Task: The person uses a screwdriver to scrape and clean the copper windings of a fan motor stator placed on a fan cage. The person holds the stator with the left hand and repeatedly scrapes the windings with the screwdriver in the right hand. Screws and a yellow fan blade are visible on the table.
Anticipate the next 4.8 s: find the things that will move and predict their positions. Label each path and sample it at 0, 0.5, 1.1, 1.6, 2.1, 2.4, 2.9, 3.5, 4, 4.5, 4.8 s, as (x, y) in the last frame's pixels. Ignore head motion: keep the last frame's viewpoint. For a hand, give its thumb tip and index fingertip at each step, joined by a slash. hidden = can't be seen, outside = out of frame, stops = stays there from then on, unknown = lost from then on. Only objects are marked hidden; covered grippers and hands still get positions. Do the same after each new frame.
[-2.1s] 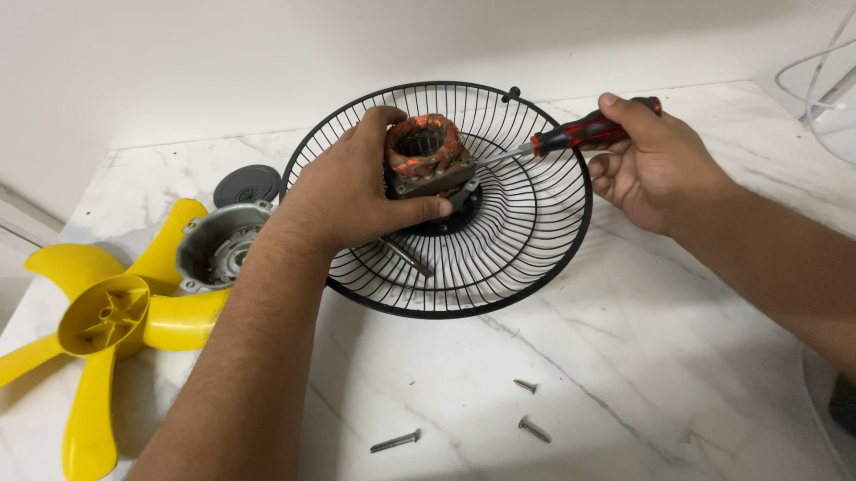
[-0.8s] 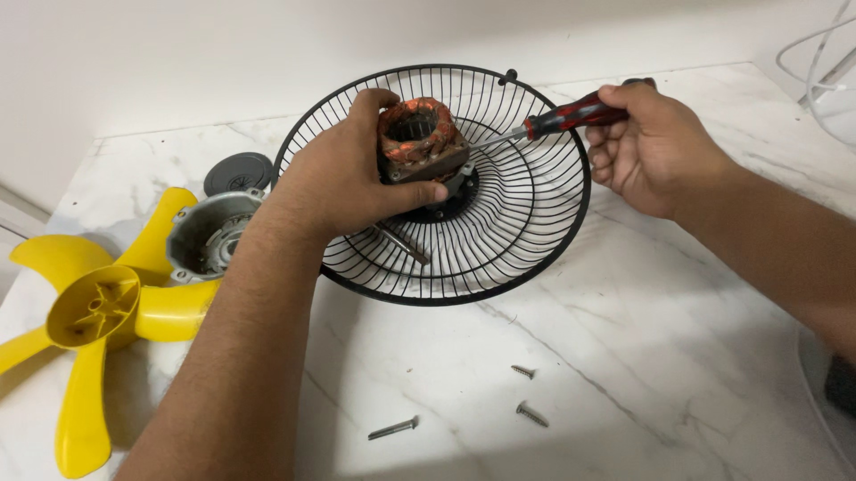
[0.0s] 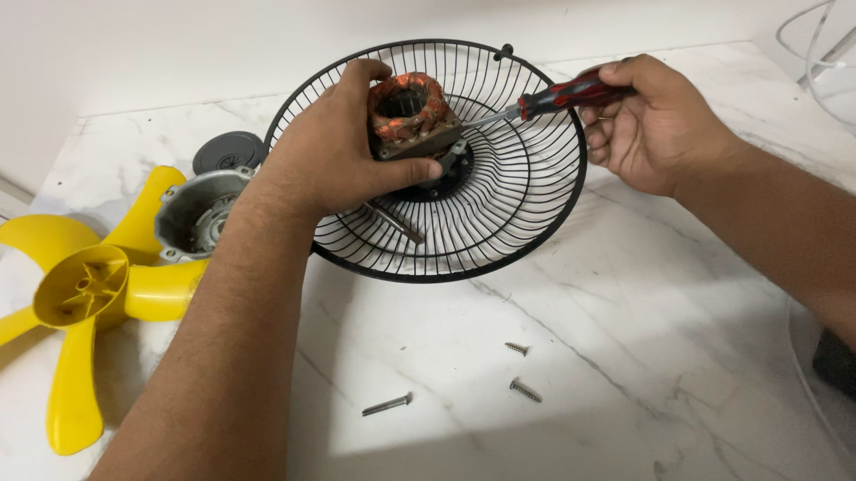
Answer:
left hand: (433, 182)/(379, 74) (433, 182)/(376, 73) (431, 182)/(374, 74) (429, 181)/(374, 76) (429, 181)/(376, 78) (428, 183)/(377, 78) (427, 181)/(376, 77) (427, 183)/(374, 78) (396, 177)/(375, 66) (416, 180)/(369, 63) (422, 180)/(369, 60)
right hand: (610, 70)/(591, 95) (604, 81)/(584, 78) (603, 59)/(592, 69) (593, 67)/(593, 95) (600, 72)/(590, 75) (595, 63)/(596, 82) (597, 79)/(589, 83) (602, 77)/(582, 90) (611, 72)/(588, 88) (610, 65)/(597, 84) (607, 62)/(598, 85)

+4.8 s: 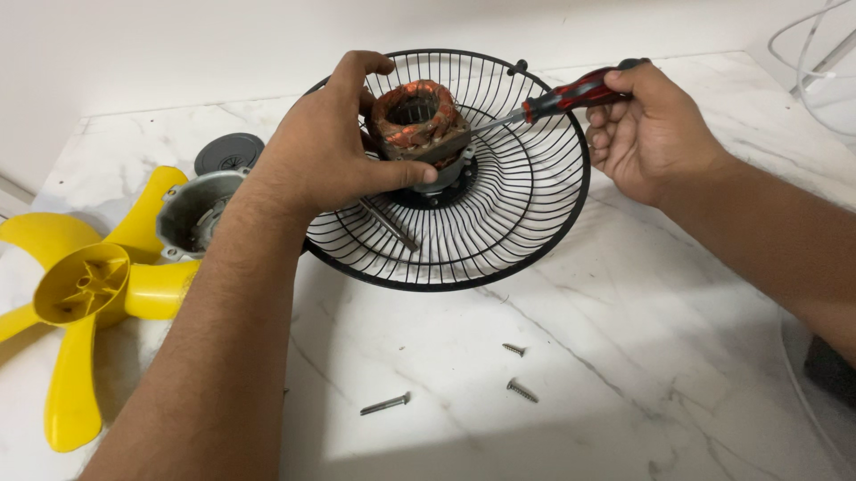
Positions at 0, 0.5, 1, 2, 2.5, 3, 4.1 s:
left hand: (426, 183)/(378, 62) (432, 184)/(386, 68) (400, 167)/(382, 59) (416, 176)/(388, 66) (424, 177)/(385, 67) (424, 175)/(389, 86) (423, 173)/(388, 86)
right hand: (612, 72)/(602, 94) (613, 59)/(596, 91) (610, 76)/(594, 85) (612, 72)/(594, 85) (614, 71)/(589, 85) (612, 81)/(593, 84) (612, 70)/(598, 77)

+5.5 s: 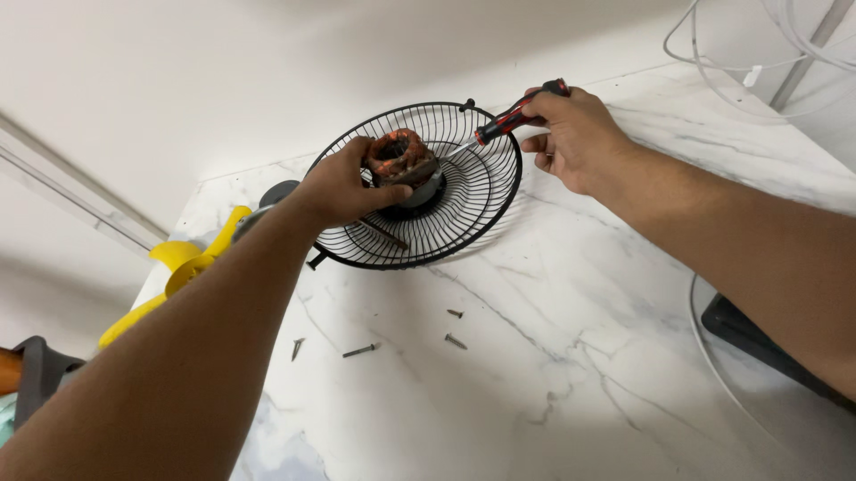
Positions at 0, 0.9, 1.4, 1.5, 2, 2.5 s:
right hand: (530, 109)/(532, 101) (524, 105)/(528, 113) (519, 121)/(530, 113) (517, 121)/(530, 111) (529, 122)/(523, 128) (522, 110)/(517, 119)

